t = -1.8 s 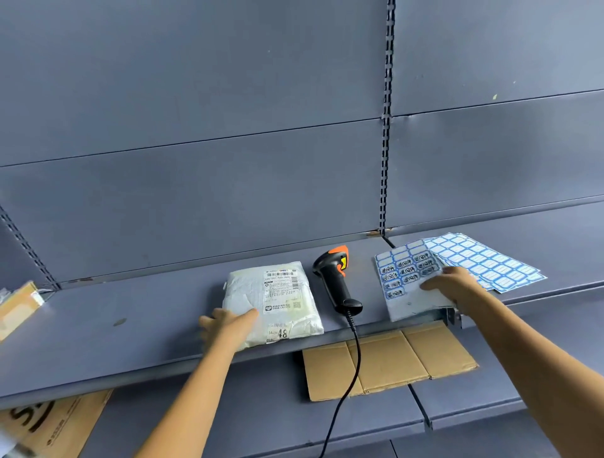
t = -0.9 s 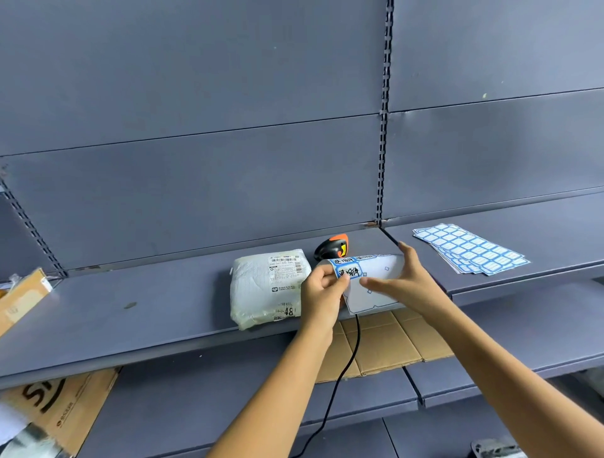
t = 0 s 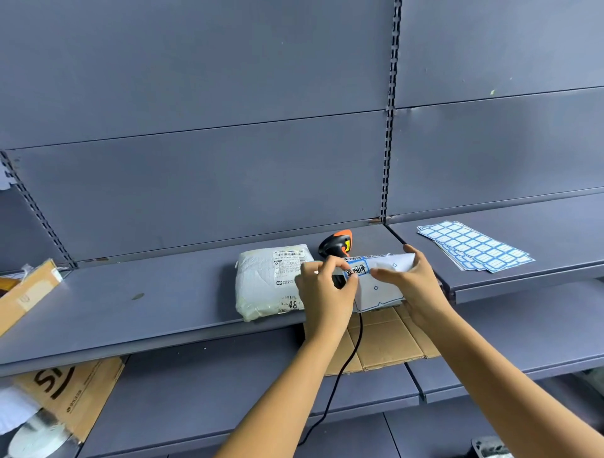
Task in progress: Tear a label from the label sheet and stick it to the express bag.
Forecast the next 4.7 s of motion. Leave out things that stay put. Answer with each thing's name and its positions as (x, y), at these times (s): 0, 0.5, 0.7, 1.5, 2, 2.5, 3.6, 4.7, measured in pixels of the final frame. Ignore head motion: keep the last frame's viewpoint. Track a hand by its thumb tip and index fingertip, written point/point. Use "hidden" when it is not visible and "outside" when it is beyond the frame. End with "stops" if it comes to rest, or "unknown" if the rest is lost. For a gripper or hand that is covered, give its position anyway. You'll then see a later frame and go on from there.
label sheet with handwritten blue labels: (380, 279) (384, 280) (383, 280) (385, 277) (387, 274) (392, 276) (390, 257) (379, 263)
small blue-bordered label: (357, 269) (362, 271) (361, 271) (359, 268) (354, 264) (356, 262) (328, 270) (306, 279)
left hand: (353, 273)/(351, 269) (364, 273)/(359, 272) (362, 272)/(358, 276) (357, 270)/(362, 271) (349, 267)/(353, 266) (352, 262)/(355, 262) (322, 271)/(326, 274) (268, 288)/(272, 287)
right hand: (366, 273)/(397, 245) (366, 272)/(400, 234) (365, 272)/(399, 230) (375, 271)/(405, 230) (379, 267)/(410, 229) (385, 269)/(416, 228) (375, 268)/(384, 251) (312, 282)/(315, 284)

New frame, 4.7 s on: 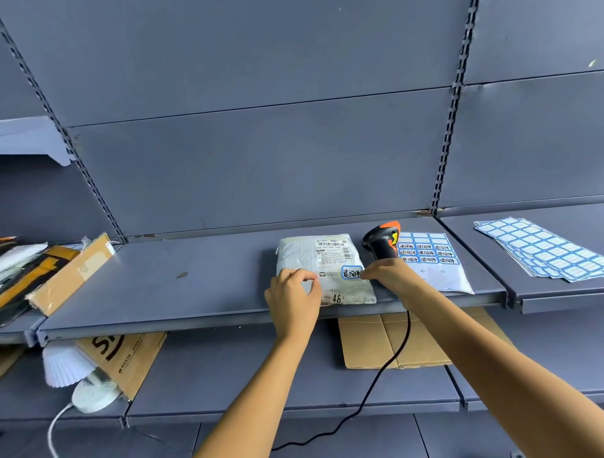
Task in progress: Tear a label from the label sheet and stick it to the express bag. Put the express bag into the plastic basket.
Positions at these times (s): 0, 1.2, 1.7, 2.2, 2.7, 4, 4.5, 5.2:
white padded express bag: (323, 269) (323, 269) (331, 276) (560, 389) outside outside outside outside
small blue-bordered label: (352, 273) (348, 285) (363, 308) outside outside outside outside hidden
left hand: (312, 280)/(316, 279) (304, 288)/(282, 276) (315, 315)/(282, 288) (449, 385)/(447, 363) outside outside outside outside
right hand: (358, 276)/(362, 279) (373, 298)/(376, 292) (386, 318)/(378, 298) outside outside outside outside outside

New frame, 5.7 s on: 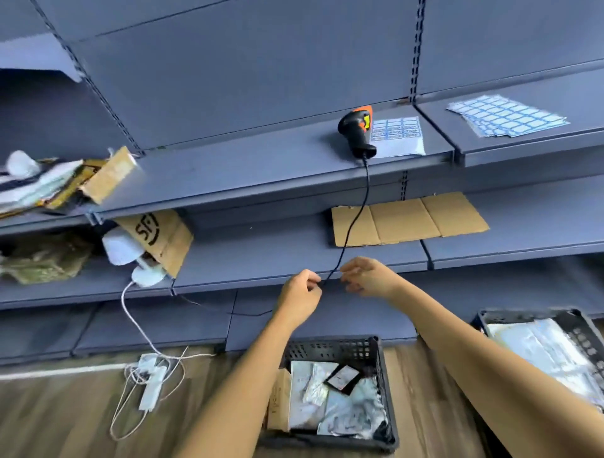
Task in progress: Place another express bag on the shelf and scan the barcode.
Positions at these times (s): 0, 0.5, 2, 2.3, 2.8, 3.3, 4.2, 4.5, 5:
pale gray plastic express bag: (354, 412) (354, 412) (346, 402) (344, 405) (346, 405) (340, 375) (260, 217) (283, 200) (313, 157)
left hand: (314, 285)/(320, 279) (245, 307)/(253, 302) (301, 379)/(306, 376) (300, 376)/(306, 373) (299, 376)/(305, 374) (299, 350)/(302, 337) (235, 215)/(234, 203) (245, 206)/(255, 195) (279, 177)/(283, 170)
right hand: (347, 277)/(342, 276) (288, 320)/(285, 314) (353, 408)/(356, 414) (351, 407)/(350, 405) (357, 417)/(360, 420) (349, 355)/(351, 345) (273, 226)/(290, 216) (311, 184)/(306, 182) (337, 138)/(329, 133)

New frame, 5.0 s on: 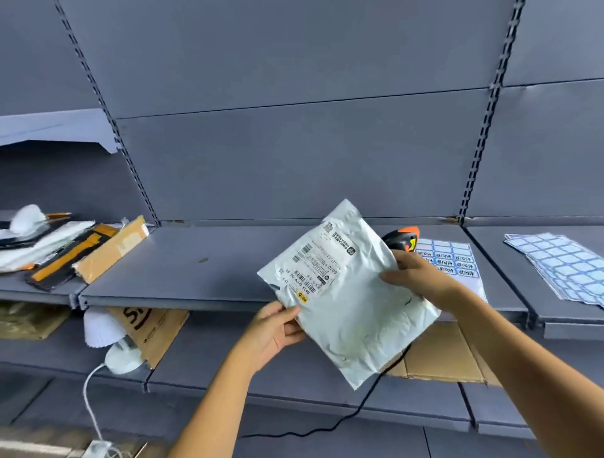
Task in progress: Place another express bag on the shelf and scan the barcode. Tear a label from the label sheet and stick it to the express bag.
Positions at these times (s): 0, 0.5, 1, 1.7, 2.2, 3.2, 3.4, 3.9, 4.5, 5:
pale gray plastic express bag: (347, 291) (312, 269) (303, 278) (297, 239) (290, 237) (286, 232) (280, 242) (306, 260) (299, 290) (306, 290)
black and orange barcode scanner: (403, 241) (405, 255) (404, 259) (386, 235) (372, 237) (397, 243) (396, 246) (383, 227) stops
left hand: (302, 310)/(308, 298) (274, 264)/(283, 264) (268, 250)/(264, 253) (266, 207)/(279, 208) (264, 204)/(279, 205) (265, 198)/(273, 200) (267, 193)/(267, 195) (290, 215)/(295, 222) (284, 245)/(282, 253) (297, 257)/(296, 246)
right hand: (381, 276)/(372, 267) (400, 256)/(401, 252) (391, 261)/(399, 263) (376, 248)/(368, 237) (372, 254)/(359, 243) (376, 253)/(385, 256) (376, 264)/(391, 254) (391, 245)/(407, 239) (436, 287)/(466, 283) (451, 292)/(472, 290)

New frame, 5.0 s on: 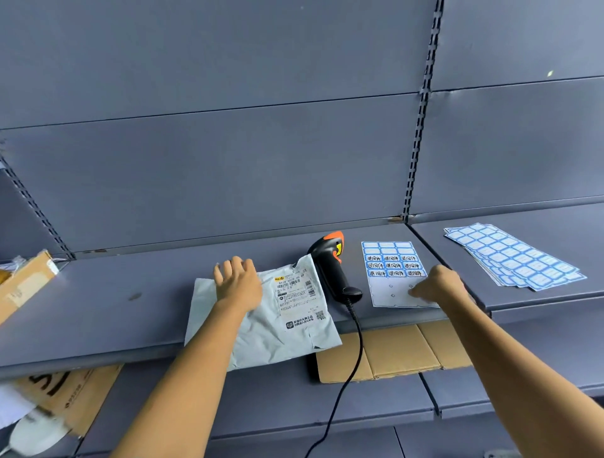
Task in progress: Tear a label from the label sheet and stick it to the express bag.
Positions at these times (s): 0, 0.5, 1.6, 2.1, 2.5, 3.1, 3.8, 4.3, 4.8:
label sheet with handwritten blue labels: (397, 274) (401, 273) (381, 287) (383, 295) (386, 297) (386, 288) (384, 277) (396, 283) (396, 283)
small blue-bordered label: hidden hidden hidden hidden (396, 244) (377, 249) (376, 253) (365, 255) (357, 258)
left hand: (249, 278)/(246, 265) (297, 272)/(293, 257) (380, 248)/(383, 243) (380, 251)/(382, 252) (375, 250)/(382, 258) (375, 250)/(381, 254) (367, 253)/(374, 252) (354, 252)/(361, 253) (347, 261)/(348, 265)
right hand: (407, 293)/(425, 287) (413, 289)/(423, 283) (385, 244)/(384, 253) (385, 252)/(384, 259) (390, 252)/(392, 260) (404, 254)/(407, 265) (411, 261)/(413, 271) (428, 278)/(433, 268) (358, 253)/(370, 269)

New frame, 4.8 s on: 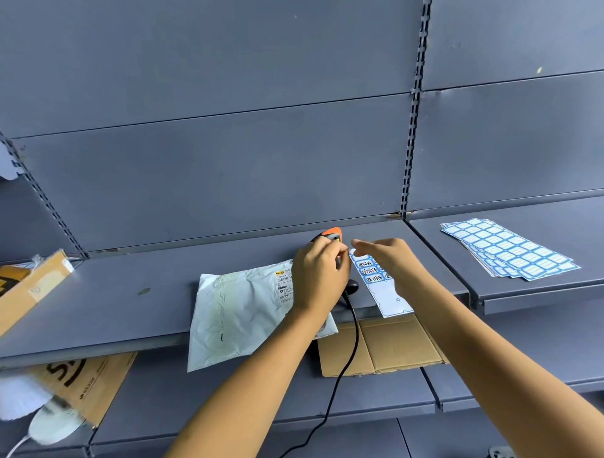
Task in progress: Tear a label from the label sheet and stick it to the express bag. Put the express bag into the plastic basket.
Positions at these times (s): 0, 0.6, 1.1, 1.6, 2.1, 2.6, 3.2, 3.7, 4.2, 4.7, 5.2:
pale gray plastic express bag: (257, 312) (257, 312) (257, 312) (257, 312) (257, 321) (292, 347) outside outside outside outside outside
small blue-bordered label: (350, 248) (307, 296) (303, 324) (305, 327) (298, 335) (341, 383) outside outside outside outside outside
left hand: (341, 252)/(342, 256) (264, 308)/(264, 312) (275, 317)/(274, 316) (261, 319)/(261, 317) (219, 338)/(191, 343) (230, 363)/(232, 350) outside outside outside outside outside
right hand: (352, 245)/(362, 258) (318, 290)/(323, 301) (312, 318)/(319, 325) (321, 306)/(330, 312) (305, 301)/(302, 303) (357, 350)/(345, 332) outside outside outside outside outside

